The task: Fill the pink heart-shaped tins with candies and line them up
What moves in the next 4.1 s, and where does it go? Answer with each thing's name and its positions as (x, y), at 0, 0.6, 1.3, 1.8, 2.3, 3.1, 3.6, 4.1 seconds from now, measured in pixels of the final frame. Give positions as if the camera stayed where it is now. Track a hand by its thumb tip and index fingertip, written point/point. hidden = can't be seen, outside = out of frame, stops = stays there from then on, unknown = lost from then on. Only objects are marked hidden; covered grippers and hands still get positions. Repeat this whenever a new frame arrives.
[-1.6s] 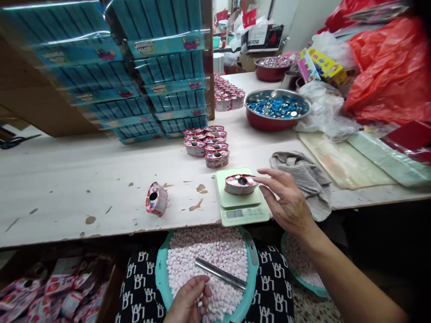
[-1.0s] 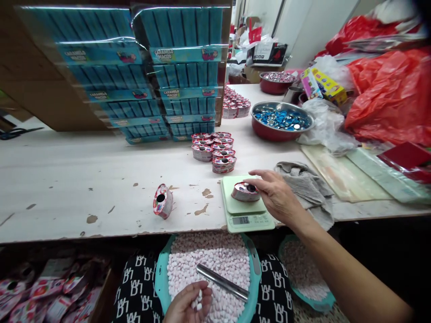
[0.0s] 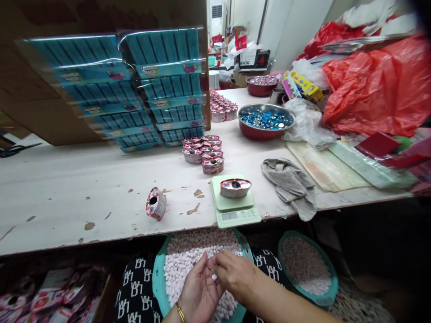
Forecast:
pink candy container with round opening: (235, 188) (235, 188) (235, 188) (235, 188) (235, 188) (217, 218) (213, 243) (232, 187)
handful of pale pink candies: (214, 275) (215, 250) hidden hidden hidden hidden (190, 267) (190, 261)
left hand: (210, 253)/(217, 256) (210, 234)/(222, 234) (209, 258)/(223, 261) (198, 263)/(202, 259) (190, 282)/(188, 263) (185, 250)/(195, 246) (187, 249)/(193, 246) (190, 245)/(196, 242)
right hand: (218, 277)/(214, 273) (233, 186)/(229, 186) (219, 295)/(214, 292) (248, 226)/(240, 223) (235, 199)/(227, 197) (221, 224)/(214, 210) (217, 253)/(212, 236) (234, 192)/(235, 179)

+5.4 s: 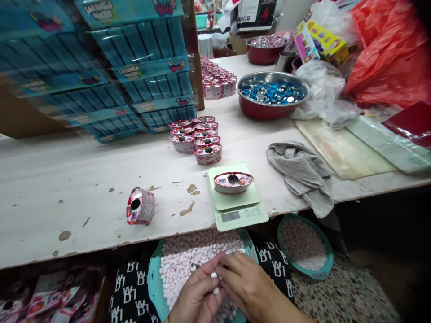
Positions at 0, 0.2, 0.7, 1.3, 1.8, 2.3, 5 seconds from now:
handful of pale pink candies: (215, 284) (214, 287) (199, 296) (172, 307) outside outside hidden
left hand: (219, 278)/(222, 256) (218, 278)/(222, 258) (204, 285)/(209, 265) (178, 293)/(182, 278) (152, 309)/(158, 294) (153, 320)/(162, 298) unknown
right hand: (224, 286)/(218, 282) (234, 279)/(227, 275) (249, 186)/(244, 176) (263, 193)/(276, 165) (226, 201)/(227, 168) (269, 224)/(275, 199) (276, 189)/(275, 181)

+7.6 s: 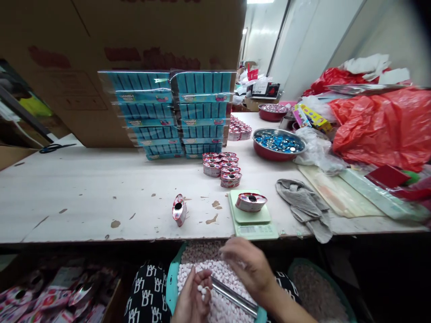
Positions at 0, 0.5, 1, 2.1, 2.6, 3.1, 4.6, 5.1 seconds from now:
pink candy container with round opening: (251, 202) (217, 184) (212, 175) stops
pink candy container with round opening: (179, 210) (179, 210) (181, 209) (208, 311) (197, 270) (210, 268) (202, 278) (197, 283)
long metal scoop: (232, 296) (232, 296) (232, 296) hidden (229, 300) (232, 296) (240, 292) (225, 284)
handful of pale pink candies: (203, 291) (180, 300) (156, 310) hidden hidden hidden hidden hidden
right hand: (234, 253)/(225, 245) (219, 184)/(214, 176) (172, 211)/(179, 191) outside/(210, 300) (248, 297)/(245, 296) (219, 259)/(218, 258) (240, 285)/(234, 286) (248, 288)/(241, 287)

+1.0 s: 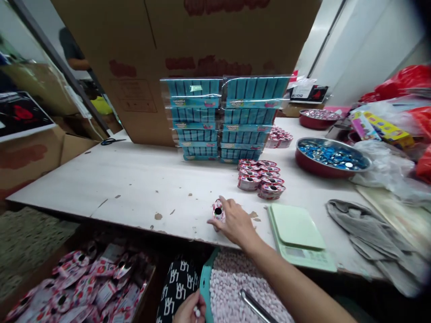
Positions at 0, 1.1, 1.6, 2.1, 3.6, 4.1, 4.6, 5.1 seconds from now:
pink candy container with round opening: (219, 214) outside (233, 281) (245, 281) (240, 291) (236, 296) (238, 295) (250, 295)
long metal scoop: (258, 308) hidden outside (277, 322) (281, 319) (272, 307) (274, 315) (270, 312)
left hand: (205, 289)/(205, 304) outside/(246, 313) (238, 291)/(235, 272) (251, 286)/(249, 278) (241, 299)/(237, 281) (243, 316)/(241, 293) (245, 315)/(243, 292) (251, 305)/(243, 282)
right hand: (215, 215)/(221, 196) outside/(259, 321) outside (257, 274)/(253, 272) (281, 311)/(273, 310) (302, 320)/(290, 316) outside (279, 317)/(267, 310)

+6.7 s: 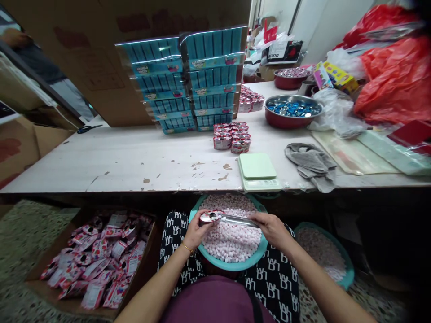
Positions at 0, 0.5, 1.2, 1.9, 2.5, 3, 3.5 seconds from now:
pink candy container with round opening: (211, 217) (228, 181) (258, 159) stops
long metal scoop: (240, 221) (241, 230) (239, 226) (236, 224) (243, 217) (243, 219) (248, 218)
left hand: (212, 223)/(209, 212) (229, 184)/(225, 175) (237, 160)/(230, 150) (243, 165)/(236, 151) (240, 169)/(239, 168) (233, 196)/(236, 199) (251, 150)/(249, 146)
right hand: (257, 221)/(248, 221) (258, 232)/(250, 232) (254, 229)/(246, 229) (253, 230)/(244, 226) (259, 223)/(251, 217) (261, 227)/(253, 222) (264, 227)/(256, 221)

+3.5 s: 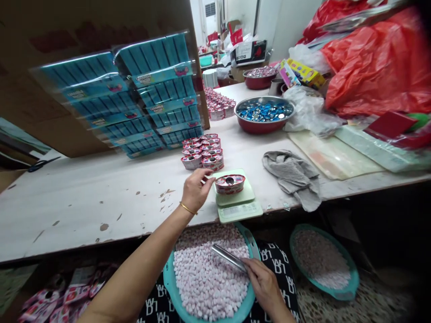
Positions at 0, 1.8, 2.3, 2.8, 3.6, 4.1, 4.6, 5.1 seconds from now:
pink candy container with round opening: hidden hidden hidden (73, 314) (193, 275) (175, 275) (187, 274) (191, 268)
long metal scoop: (230, 257) hidden hidden (236, 272) (222, 262) (211, 263) (199, 277) (226, 266)
left hand: (216, 180)/(215, 174) (86, 268)/(74, 265) (106, 296)/(93, 288) outside/(73, 311) (186, 271)/(190, 257) (180, 284)/(179, 264) (192, 285)/(191, 264) (189, 272)/(188, 257)

